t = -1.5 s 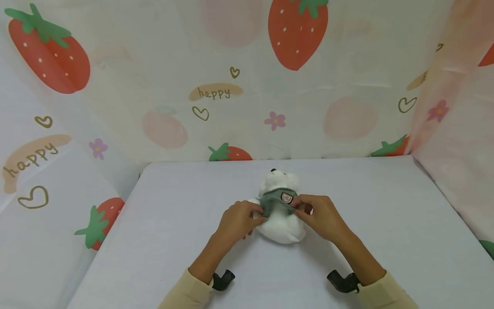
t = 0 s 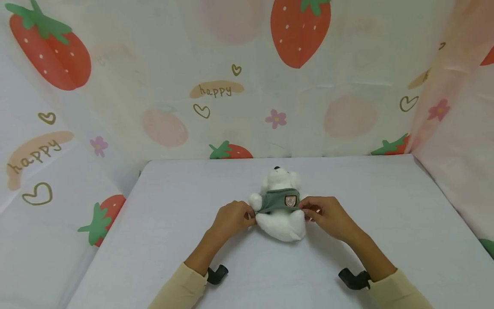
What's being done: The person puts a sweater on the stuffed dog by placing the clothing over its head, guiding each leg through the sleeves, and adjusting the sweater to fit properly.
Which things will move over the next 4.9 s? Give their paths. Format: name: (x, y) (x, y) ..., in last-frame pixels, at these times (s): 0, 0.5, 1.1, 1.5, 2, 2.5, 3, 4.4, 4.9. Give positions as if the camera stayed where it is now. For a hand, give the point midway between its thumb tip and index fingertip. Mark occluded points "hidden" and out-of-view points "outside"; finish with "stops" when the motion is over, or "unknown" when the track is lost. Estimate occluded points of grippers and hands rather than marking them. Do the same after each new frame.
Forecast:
left hand: (252, 217) (252, 214) (259, 203) (259, 201) (257, 203) (258, 187) (266, 188) stops
right hand: (293, 209) (299, 219) (295, 194) (270, 188) (269, 188) (280, 185) (287, 186) (293, 188) (293, 190)

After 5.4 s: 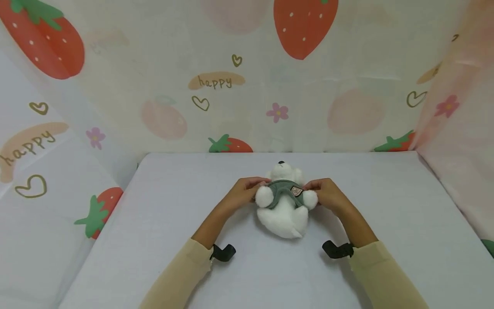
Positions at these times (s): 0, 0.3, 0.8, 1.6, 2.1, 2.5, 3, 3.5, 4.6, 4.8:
white stuffed dog: (284, 205) (283, 205) (281, 204) (282, 204) (280, 205) (280, 206) (279, 205) (284, 206) (276, 181) (277, 193)
small green sweater: (285, 189) (285, 189) (282, 189) (283, 189) (281, 192) (281, 197) (279, 194) (285, 194) (276, 202) (277, 213)
left hand: (264, 181) (258, 188) (253, 198) (259, 207) (258, 208) (247, 207) (251, 199) (263, 193) (266, 180) (266, 190)
right hand: (295, 190) (305, 185) (297, 198) (296, 203) (295, 210) (302, 214) (299, 201) (299, 193) (286, 183) (289, 190)

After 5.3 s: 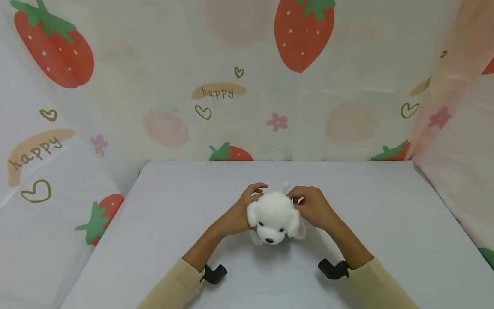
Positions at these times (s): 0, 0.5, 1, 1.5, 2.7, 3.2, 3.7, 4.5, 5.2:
white stuffed dog: (275, 215) (275, 218) (278, 223) stops
small green sweater: (278, 207) (280, 196) (278, 198) (281, 198) (270, 202) (276, 198) stops
left hand: (266, 210) (265, 211) (269, 213) (267, 213) (266, 217) (261, 214) (258, 228) (257, 228) (252, 216)
right hand: (280, 200) (279, 201) (278, 193) (279, 193) (269, 204) (278, 195) (288, 219) (288, 225) (295, 209)

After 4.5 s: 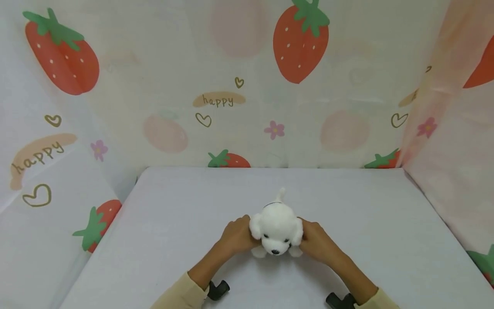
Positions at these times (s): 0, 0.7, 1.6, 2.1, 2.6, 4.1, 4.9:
left hand: (256, 233) (250, 220) (259, 208) (264, 207) (263, 209) (254, 209) (261, 227)
right hand: (286, 229) (293, 213) (282, 209) (277, 211) (278, 210) (283, 210) (279, 226)

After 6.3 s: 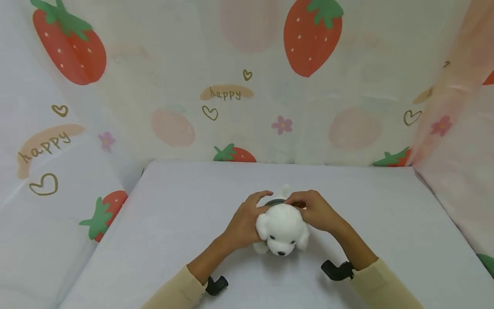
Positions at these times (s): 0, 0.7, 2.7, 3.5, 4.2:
small green sweater: (276, 202) (282, 202) (276, 202) (275, 205) (262, 210)
left hand: (272, 218) (273, 219) (264, 230) (257, 229) (250, 214)
right hand: (281, 206) (294, 225) (300, 219) (294, 227) (295, 217)

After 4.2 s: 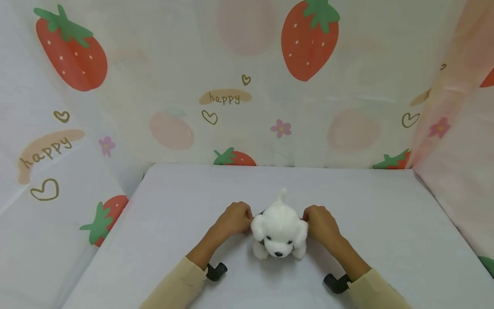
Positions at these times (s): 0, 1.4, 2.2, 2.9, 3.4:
small green sweater: (262, 213) (265, 239) (278, 203) (278, 205) (267, 207)
left hand: (250, 217) (261, 209) (257, 217) (257, 226) (263, 227)
right hand: (295, 220) (290, 213) (287, 217) (289, 227) (284, 222)

